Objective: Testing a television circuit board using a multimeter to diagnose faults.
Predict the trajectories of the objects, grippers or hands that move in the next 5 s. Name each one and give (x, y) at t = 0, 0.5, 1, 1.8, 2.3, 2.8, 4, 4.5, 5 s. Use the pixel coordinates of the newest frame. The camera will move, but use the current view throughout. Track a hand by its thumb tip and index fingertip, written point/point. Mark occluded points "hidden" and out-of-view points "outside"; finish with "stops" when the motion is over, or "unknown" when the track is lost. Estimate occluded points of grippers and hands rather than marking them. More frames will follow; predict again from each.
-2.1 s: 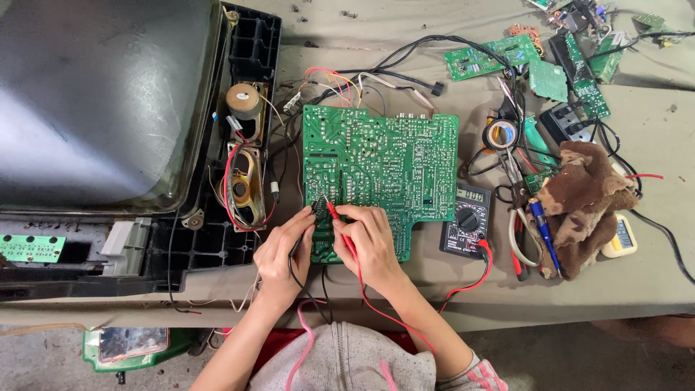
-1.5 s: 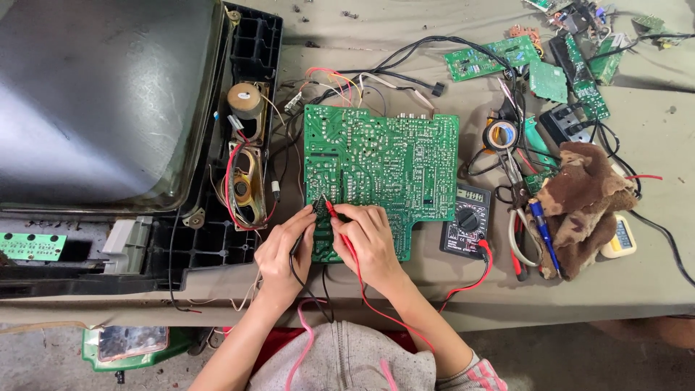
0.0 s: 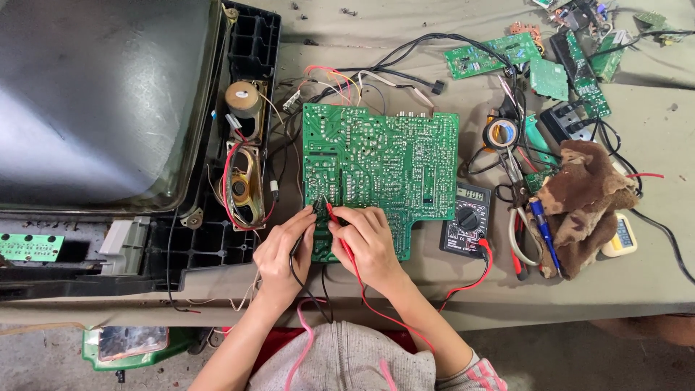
red multimeter probe: (340, 231) (342, 232) (341, 231) (341, 231) (342, 231) (351, 232) (327, 236) stops
black multimeter probe: (305, 227) (304, 228) (304, 229) (305, 229) (305, 230) (282, 247) stops
left hand: (311, 220)/(315, 214) (312, 220)/(315, 215) (311, 219)/(315, 214) (312, 219)/(317, 214) (311, 221)/(315, 215) (288, 239)/(291, 228) (285, 230)/(290, 224) stops
right hand: (332, 225)/(332, 230) (338, 227)/(336, 228) (338, 225)/(334, 227) (337, 224)/(333, 225) (335, 224)/(333, 225) (344, 229)/(342, 222) (324, 234)/(319, 232) (318, 238)/(316, 240) (316, 240)/(316, 244)

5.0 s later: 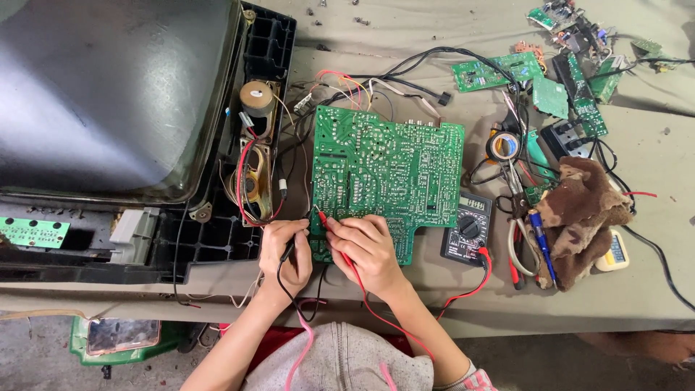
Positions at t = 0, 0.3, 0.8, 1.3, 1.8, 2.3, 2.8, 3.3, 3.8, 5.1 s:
red multimeter probe: (337, 239) (336, 238) (355, 238) (345, 240) (340, 242) (344, 245) (343, 245) (349, 249) stops
right hand: (328, 239)/(328, 243) (329, 239)/(329, 243) (347, 234)/(349, 233) (339, 235)/(341, 240) (336, 237)/(337, 247) (340, 237)/(341, 249) (338, 238)/(339, 248) (344, 240)/(343, 250) (341, 240)/(341, 249) (343, 239)/(343, 244)

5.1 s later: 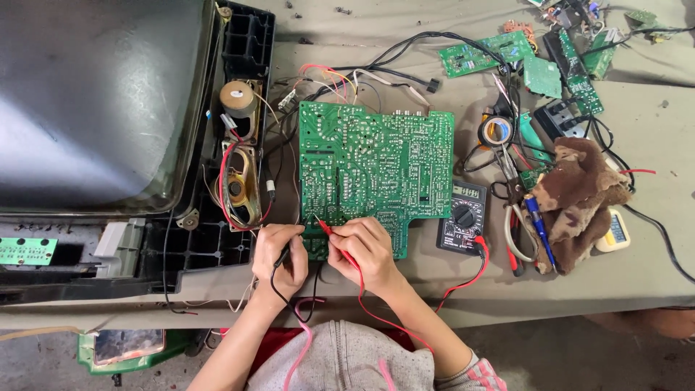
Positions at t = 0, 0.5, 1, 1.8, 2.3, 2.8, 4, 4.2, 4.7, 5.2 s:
red multimeter probe: (339, 244) (338, 245) (338, 255) (355, 183) (365, 178) (381, 134) (361, 128) (359, 129) (354, 127) (353, 127)
black multimeter probe: (288, 248) (287, 248) (278, 252) (307, 184) (300, 160) (236, 113) (309, 114) stops
left hand: (294, 231)/(301, 227) (295, 233)/(301, 229) (289, 238)/(303, 228) (315, 186)/(321, 172) (311, 158)/(318, 147) (243, 116)/(250, 106) (320, 109)/(331, 102) stops
right hand: (331, 235)/(330, 240) (332, 236)/(329, 240) (327, 252)/(325, 241) (341, 178)/(345, 165) (350, 176)/(359, 167) (368, 135)/(380, 122) (351, 120)/(354, 120) (348, 121)/(351, 119) (345, 117)/(348, 120) (345, 116)/(346, 117)

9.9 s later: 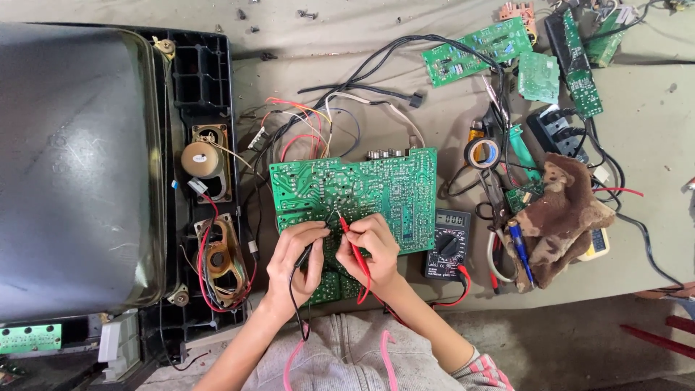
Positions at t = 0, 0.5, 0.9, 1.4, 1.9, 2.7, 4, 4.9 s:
left hand: (318, 238)/(328, 231) (320, 239)/(328, 231) (319, 239)/(327, 231) (318, 240)/(328, 234) (318, 240)/(328, 232) (318, 239)/(328, 231) (334, 239)/(339, 230) (334, 240)/(340, 231)

